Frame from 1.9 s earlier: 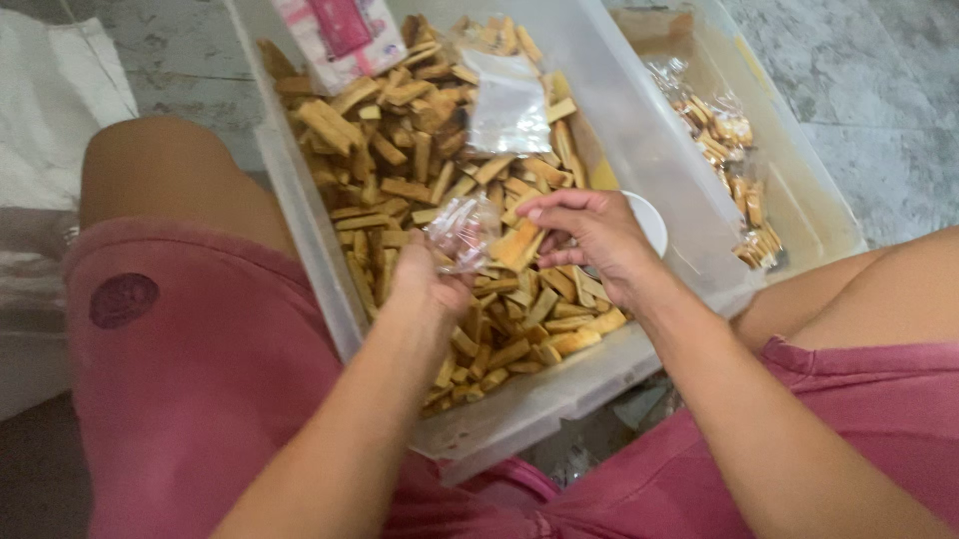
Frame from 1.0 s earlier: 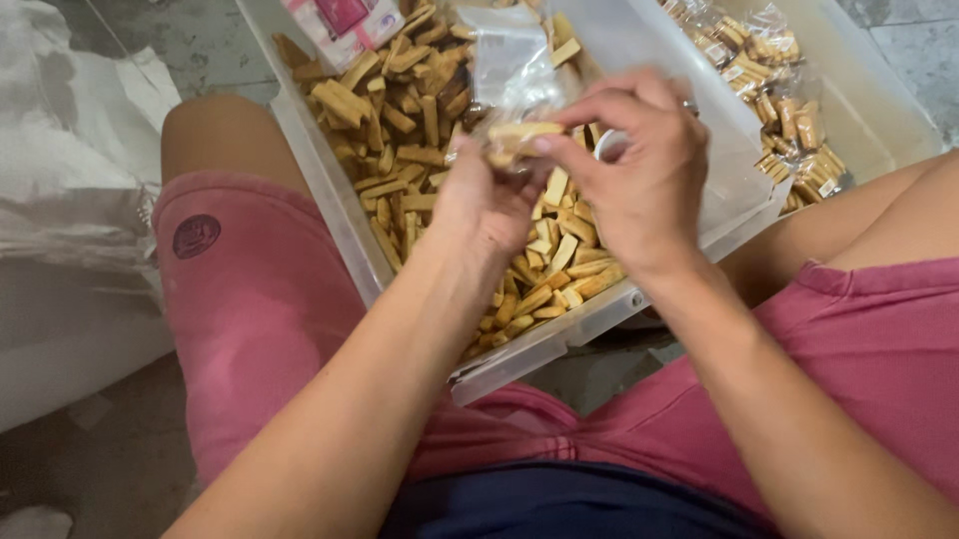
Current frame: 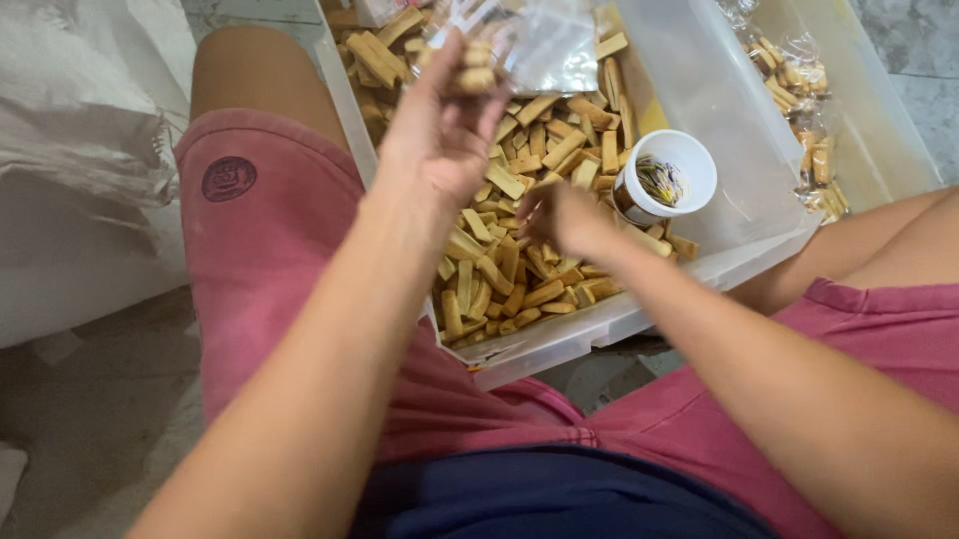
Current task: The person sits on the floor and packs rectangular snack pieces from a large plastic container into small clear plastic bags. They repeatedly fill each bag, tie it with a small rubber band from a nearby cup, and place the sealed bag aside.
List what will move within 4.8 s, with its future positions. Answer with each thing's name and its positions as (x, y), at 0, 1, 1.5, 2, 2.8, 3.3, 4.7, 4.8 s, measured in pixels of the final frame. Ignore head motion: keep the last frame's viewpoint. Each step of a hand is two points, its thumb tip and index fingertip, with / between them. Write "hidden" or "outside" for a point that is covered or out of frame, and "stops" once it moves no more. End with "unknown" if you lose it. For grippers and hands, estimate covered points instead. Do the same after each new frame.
clear plastic bag of snack sticks: (477, 48) (540, 72) (473, 65) (506, 37) (506, 56) (530, 42) (513, 44) (514, 48)
golden snack stick: hidden (520, 53) (454, 46) (487, 15) (485, 62) (509, 42) hidden hidden
golden snack stick: hidden hidden hidden hidden (675, 7) (612, 4) (485, 25) (491, 25)
left hand: (460, 45)/(467, 58) (514, 66)/(532, 71) (451, 55)/(458, 63) (482, 30)/(492, 38) (479, 67)/(486, 85) (497, 53)/(515, 71) (490, 30)/(498, 40) (490, 33)/(498, 42)
right hand: (527, 231)/(520, 217) (564, 57)/(558, 30) (545, 164)/(528, 155) (503, 295)/(476, 254) (714, 20)/(729, 10) (629, 16)/outside (618, 114)/(601, 84) (557, 222)/(547, 207)

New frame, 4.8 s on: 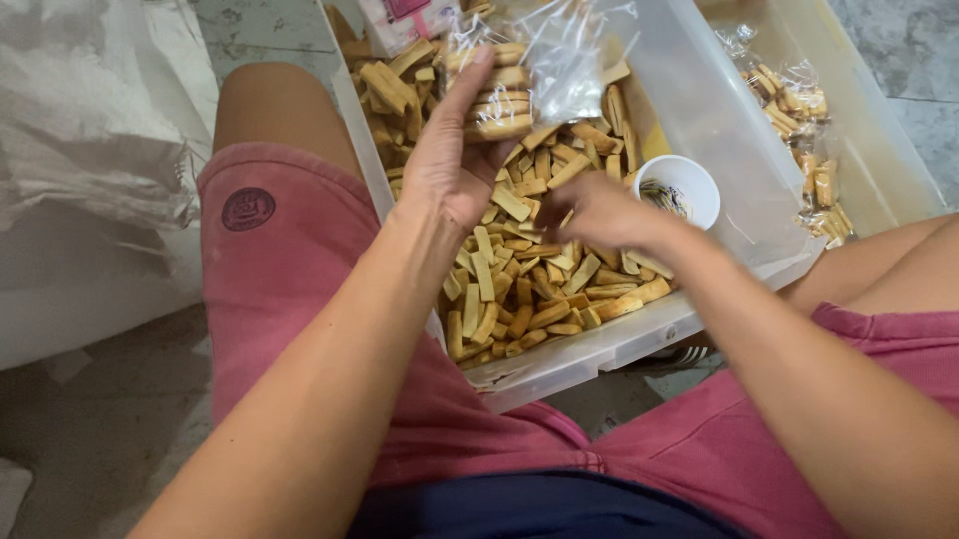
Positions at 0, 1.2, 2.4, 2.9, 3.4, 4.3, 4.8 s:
clear plastic bag of snack sticks: (509, 75) (557, 80) (586, 89) (516, 58) (508, 47) (514, 66) (538, 75)
golden snack stick: hidden hidden hidden hidden hidden (697, 15) (600, 55)
left hand: (485, 62)/(494, 69) (529, 63)/(551, 80) (564, 90)/(573, 88) (488, 36)/(503, 19) (459, 21)/(492, 9) (478, 52)/(494, 57) (509, 61)/(524, 52)
right hand: (556, 240)/(546, 226) (623, 42)/(633, 14) (621, 63)/(616, 65) (569, 239)/(567, 231) (565, 273)/(571, 274) (733, 21)/outside (631, 72)/(649, 32)

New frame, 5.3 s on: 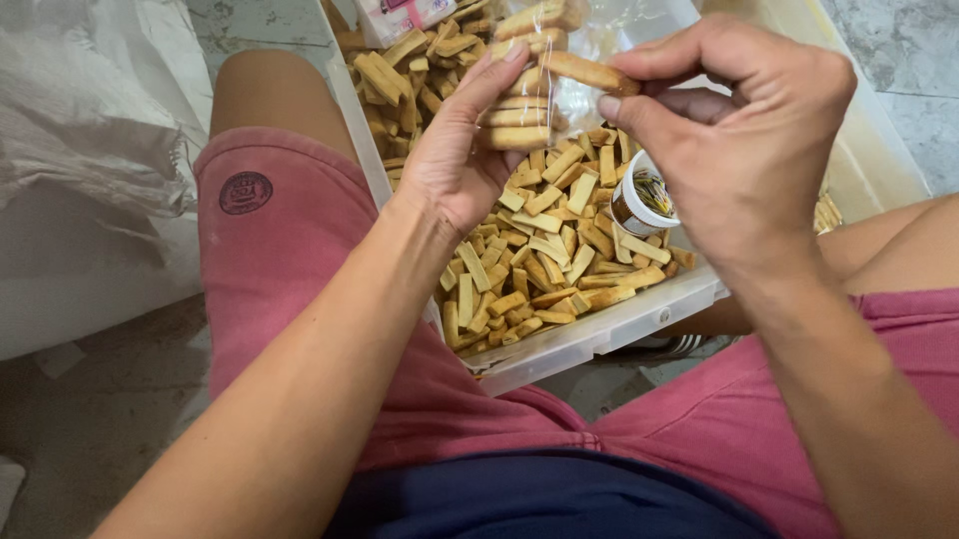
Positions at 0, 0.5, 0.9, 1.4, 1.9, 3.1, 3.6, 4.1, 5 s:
clear plastic bag of snack sticks: (536, 78) (556, 82) (591, 104) (592, 113) (561, 100) (519, 130) (531, 137) (528, 142) (526, 134)
left hand: (518, 53)/(524, 42) (538, 60)/(553, 41) (563, 82)/(585, 89) (570, 94)/(597, 80) (551, 75)/(561, 84) (495, 88)/(503, 105) (499, 98)/(509, 113) stops
right hand: (627, 91)/(638, 66) (607, 91)/(625, 76) (633, 109)/(626, 16) (629, 122)/(615, 38) (652, 86)/(670, 92) (695, 158)/(704, 154) (683, 196)/(672, 185) (676, 194)/(667, 192) (690, 176)/(685, 169)

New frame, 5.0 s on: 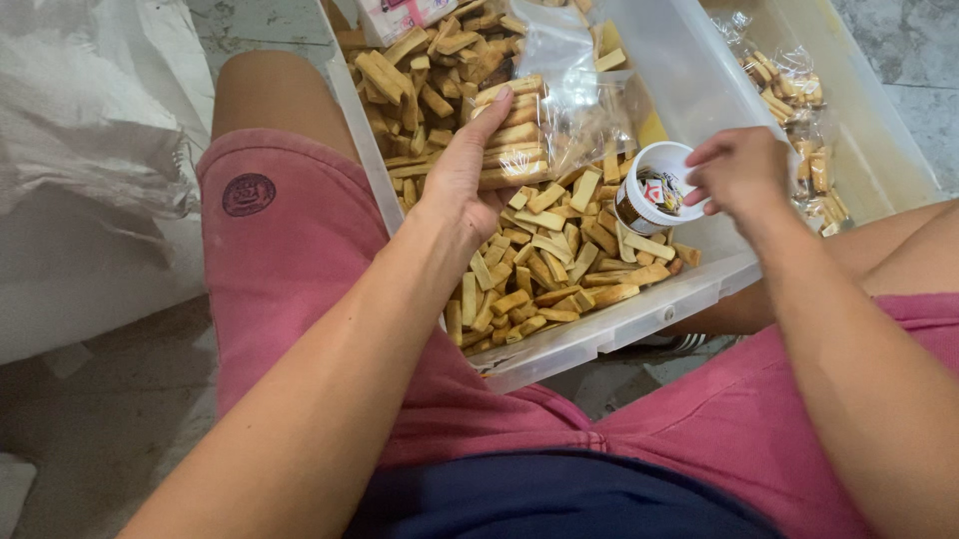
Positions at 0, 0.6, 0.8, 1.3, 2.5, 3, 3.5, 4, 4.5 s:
clear plastic bag of snack sticks: (529, 132) (528, 132) (539, 127) (558, 132) (816, 96) hidden hidden hidden hidden
small clear plastic bag: hidden hidden hidden hidden hidden hidden (570, 67) (604, 72) (591, 168)
small red and white label: (655, 192) (662, 184) (720, 98) (602, 102) hidden hidden hidden hidden hidden
left hand: (504, 95)/(511, 109) (502, 93)/(513, 110) (502, 93)/(515, 118) (542, 84)/(567, 99) (617, 22)/(627, 53) (634, 52)/(639, 42) (558, 99)/(592, 54) (623, 67)/(618, 84) (607, 109)/(589, 118)
right hand: (693, 174)/(688, 166) (679, 172)/(680, 167) (749, 78)/(749, 66) (613, 119)/(631, 84) (776, 92)/(764, 86) (724, 139)/(714, 134) (661, 166)/(654, 163) (651, 130)/(660, 73) (624, 135)/(624, 158)

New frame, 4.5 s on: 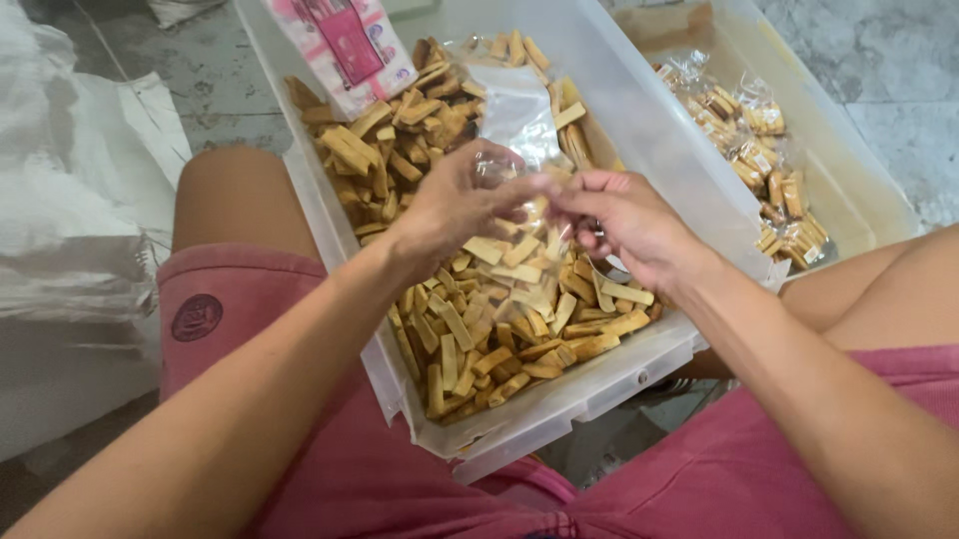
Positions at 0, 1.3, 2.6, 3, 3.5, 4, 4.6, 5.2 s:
small clear plastic bag: (524, 225) (552, 217) (415, 133) (420, 145) (449, 160) (470, 173) (408, 157) (402, 157)
left hand: (530, 169)/(518, 174) (513, 153)/(528, 220) (348, 124)/(369, 109) (394, 160)/(416, 140) (415, 183)/(438, 169) (433, 183)/(481, 180) (368, 189)/(403, 172) (381, 183)/(401, 164)
right hand: (553, 190)/(556, 212) (574, 155)/(598, 205) (463, 238)/(452, 236) (471, 323)/(472, 319) (477, 196)/(484, 193) (477, 241)/(442, 203) (433, 315)/(435, 300) (433, 294)/(418, 294)

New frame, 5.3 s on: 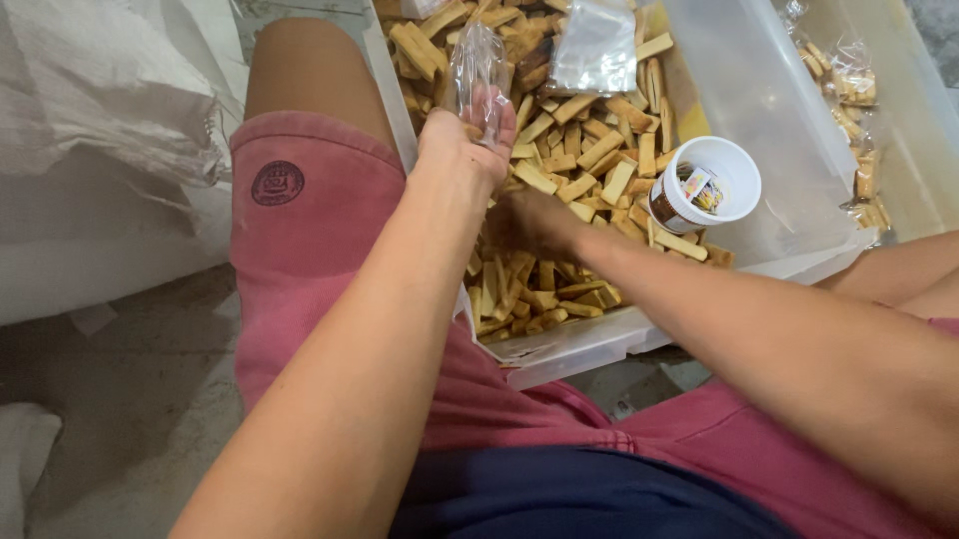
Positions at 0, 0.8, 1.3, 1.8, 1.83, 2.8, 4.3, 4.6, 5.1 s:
small clear plastic bag: (478, 79) (483, 81) (485, 86) (483, 76) (484, 76) (508, 93) (504, 86) (512, 70) (541, 70)
golden snack stick: hidden hidden hidden (526, 202) (537, 187) (533, 252) hidden hidden hidden
golden snack stick: hidden hidden hidden hidden hidden hidden (541, 200) (581, 69) (581, 90)
left hand: (448, 108)/(476, 91) (449, 111)/(478, 99) (455, 115)/(480, 101) (449, 108)/(477, 96) (451, 109)/(478, 98) (452, 119)/(470, 114) (451, 116)/(484, 111) (465, 107)/(503, 104) (481, 85)/(524, 82)
right hand: (505, 241)/(499, 240) (504, 275)/(486, 261) (515, 286)/(492, 272) (557, 187)/(555, 183) (565, 173)/(563, 167) (567, 255)/(558, 240) (556, 200)/(554, 190) (605, 70)/(618, 53) (595, 75)/(608, 69)

